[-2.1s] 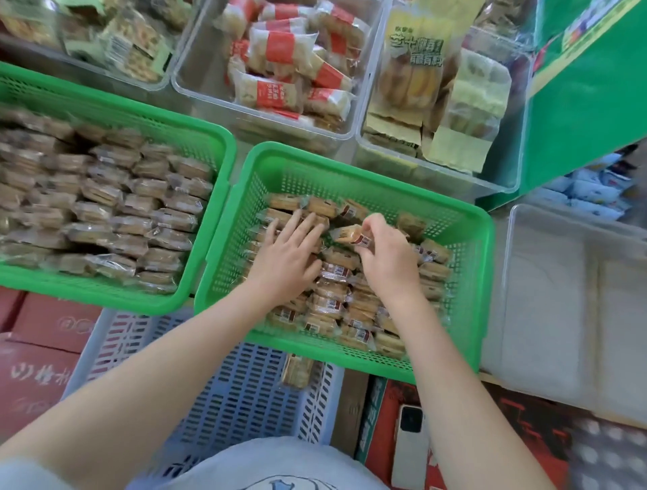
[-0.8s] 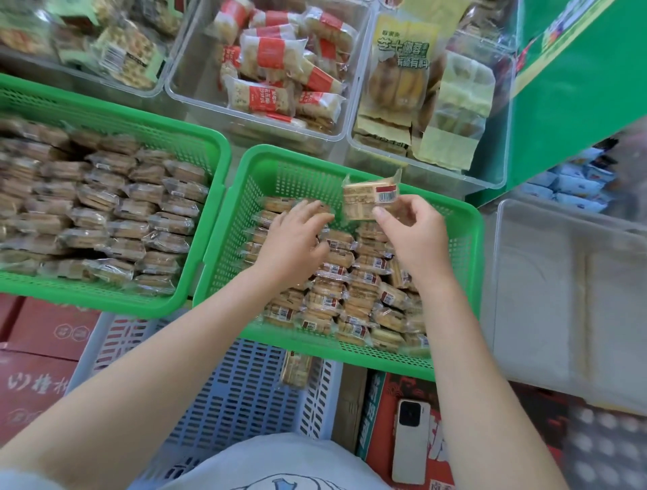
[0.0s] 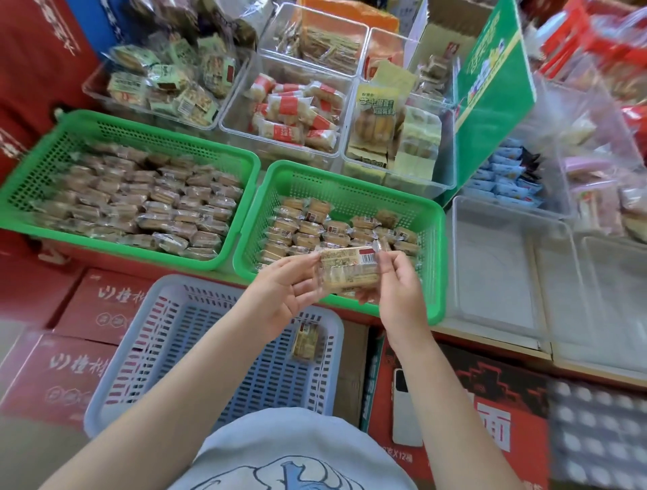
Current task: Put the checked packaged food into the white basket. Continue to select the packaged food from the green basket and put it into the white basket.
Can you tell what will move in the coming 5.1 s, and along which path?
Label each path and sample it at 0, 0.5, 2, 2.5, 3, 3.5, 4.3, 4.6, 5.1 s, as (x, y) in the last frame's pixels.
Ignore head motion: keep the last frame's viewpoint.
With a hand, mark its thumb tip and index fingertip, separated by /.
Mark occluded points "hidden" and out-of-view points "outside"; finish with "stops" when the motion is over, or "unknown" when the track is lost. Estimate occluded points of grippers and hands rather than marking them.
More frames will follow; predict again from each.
clear-wrapped toast slice packet: (349, 268) (349, 279) (287, 310) (284, 332) (307, 342) stops
left hand: (319, 256)/(320, 261) (324, 279)/(316, 271) (270, 293)/(272, 291) (268, 303)/(270, 303) (262, 337)/(270, 333) (276, 322)/(286, 321) (279, 294)/(280, 264) (278, 296)/(281, 265) (275, 288)/(281, 272)
right hand: (382, 252)/(369, 268) (376, 275)/(368, 279) (289, 310)/(293, 285) (308, 306)/(305, 304) (305, 340)/(312, 343) (308, 325)/(313, 334) (300, 275)/(312, 278) (310, 274)/(304, 276) (308, 274)/(302, 276)

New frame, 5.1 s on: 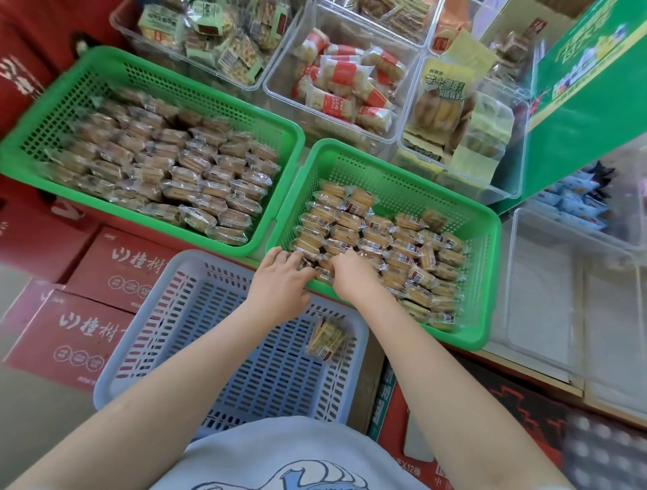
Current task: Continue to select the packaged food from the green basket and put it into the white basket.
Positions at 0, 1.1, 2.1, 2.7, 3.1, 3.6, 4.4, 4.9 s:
clear-wrapped toast slice packet: (326, 275) (367, 290) (403, 332) (386, 322) (387, 299) (385, 277) (328, 272) (327, 274)
left hand: (308, 286)/(314, 267) (342, 270)/(352, 264) (354, 303)/(360, 295) (352, 288)/(346, 279) (345, 301)/(348, 300) (313, 272)/(312, 253) (313, 286)/(307, 257) (320, 294)/(322, 263)
right hand: (345, 275)/(337, 275) (401, 262)/(365, 272) (444, 297)/(429, 315) (423, 297)/(411, 301) (418, 284)/(405, 292) (393, 275)/(405, 263) (330, 269)/(325, 265) (341, 272)/(336, 272)

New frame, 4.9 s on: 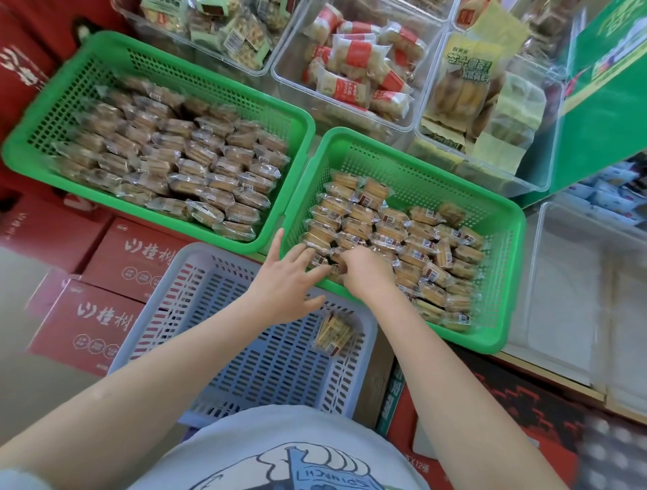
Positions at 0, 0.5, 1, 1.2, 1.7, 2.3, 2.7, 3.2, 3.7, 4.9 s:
clear-wrapped toast slice packet: (339, 257) (342, 259) (376, 243) (391, 248) (377, 288) (376, 320) (395, 332) (413, 338) (409, 308) (353, 257)
left hand: (329, 293)/(332, 260) (334, 291)/(334, 271) (334, 295)/(334, 275) (339, 244)/(351, 247) (345, 272)/(361, 267) (340, 293)/(343, 296) (353, 315)/(357, 287) (368, 342)/(383, 313) (371, 320)/(362, 301) (326, 250)/(326, 251)
right hand: (351, 269)/(346, 269) (363, 263)/(357, 263) (408, 249)/(406, 253) (430, 257)/(425, 258) (423, 270)/(400, 291) (430, 293)/(416, 319) (456, 303)/(445, 321) (464, 303)/(438, 317) (450, 293)/(438, 290) (379, 251)/(382, 263)

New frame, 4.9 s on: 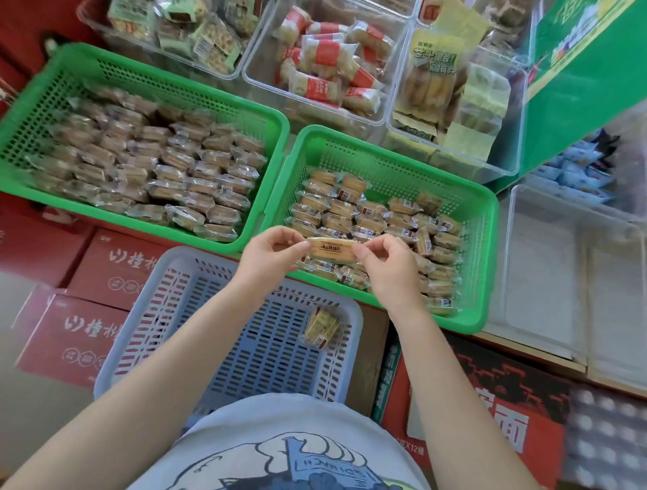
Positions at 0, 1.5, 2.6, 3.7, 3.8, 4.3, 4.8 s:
clear-wrapped toast slice packet: hidden (331, 235) (344, 251) (364, 307) (371, 306) (376, 295) (353, 282)
left hand: (305, 244)/(305, 245) (326, 260)/(322, 245) (322, 224)/(342, 228) (332, 286)/(350, 279) (337, 288)/(347, 272) (341, 299)/(337, 295) (323, 276)/(316, 282)
right hand: (356, 241)/(360, 252) (347, 243)/(346, 237) (381, 248)/(378, 252) (406, 273)/(385, 280) (410, 275)/(395, 283) (414, 274)/(405, 296) (384, 270)/(385, 282)

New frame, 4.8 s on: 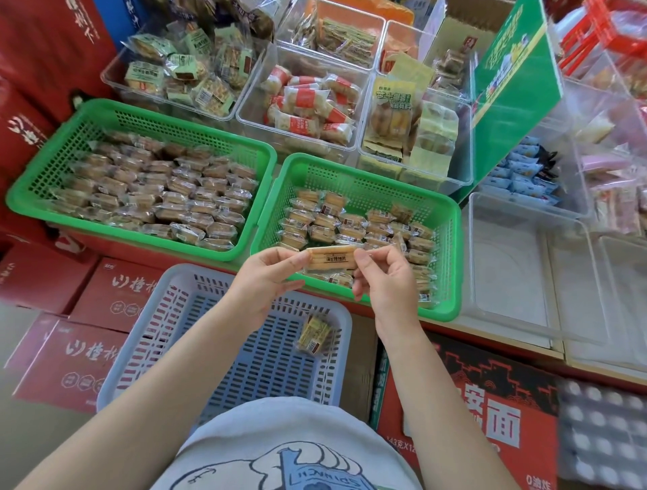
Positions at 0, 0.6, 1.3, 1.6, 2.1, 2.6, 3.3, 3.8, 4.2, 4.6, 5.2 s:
clear-wrapped toast slice packet: (332, 259) (338, 236) (316, 244) stops
clear-wrapped toast slice packet: (321, 234) (321, 234) (321, 234) (321, 234) (321, 232) (337, 213) (340, 264) (338, 286) (351, 297) (347, 319) (327, 289)
left hand: (307, 256)/(302, 264) (291, 246)/(296, 242) (307, 252)/(299, 228) (314, 252)/(313, 234) (314, 253)/(311, 239) (311, 251)/(309, 241) (308, 249)/(324, 243) (302, 270)/(308, 269) (309, 289)/(316, 274) (303, 306)/(314, 299) (292, 301)/(289, 298)
right hand: (358, 251)/(360, 262) (349, 237)/(355, 240) (311, 248)/(321, 239) (318, 238)/(320, 240) (342, 233)/(333, 226) (359, 209)/(359, 212) (371, 239)/(360, 258) (377, 264)/(376, 280) (390, 271)/(382, 285) (378, 294)/(356, 298) (361, 284)/(351, 288)

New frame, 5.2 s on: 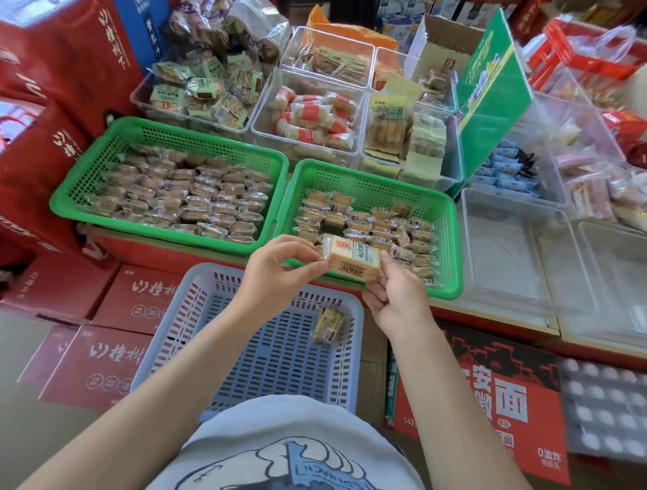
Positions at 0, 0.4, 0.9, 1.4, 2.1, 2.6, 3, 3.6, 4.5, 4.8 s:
clear-wrapped toast slice packet: (353, 258) (344, 246) (331, 231) (347, 219) (334, 225) stops
clear-wrapped toast slice packet: (335, 219) (335, 219) (335, 219) (335, 219) (335, 219) (335, 219) (332, 219) (358, 215) (363, 253) (372, 258)
left hand: (326, 264)/(324, 262) (323, 239)/(322, 247) (305, 224)/(307, 227) (319, 228)/(317, 214) (324, 239)/(314, 212) (329, 240)/(326, 220) (329, 242)/(328, 222) (342, 206)/(337, 205) (332, 247)/(337, 249) (340, 249)/(343, 250)
right hand: (380, 254)/(372, 257) (368, 240)/(370, 249) (350, 238)/(360, 224) (354, 226)/(355, 210) (349, 232)/(342, 218) (339, 221)/(340, 211) (343, 221)/(342, 212) (371, 215)/(373, 213) (397, 235)/(399, 247) (403, 246)/(399, 256)

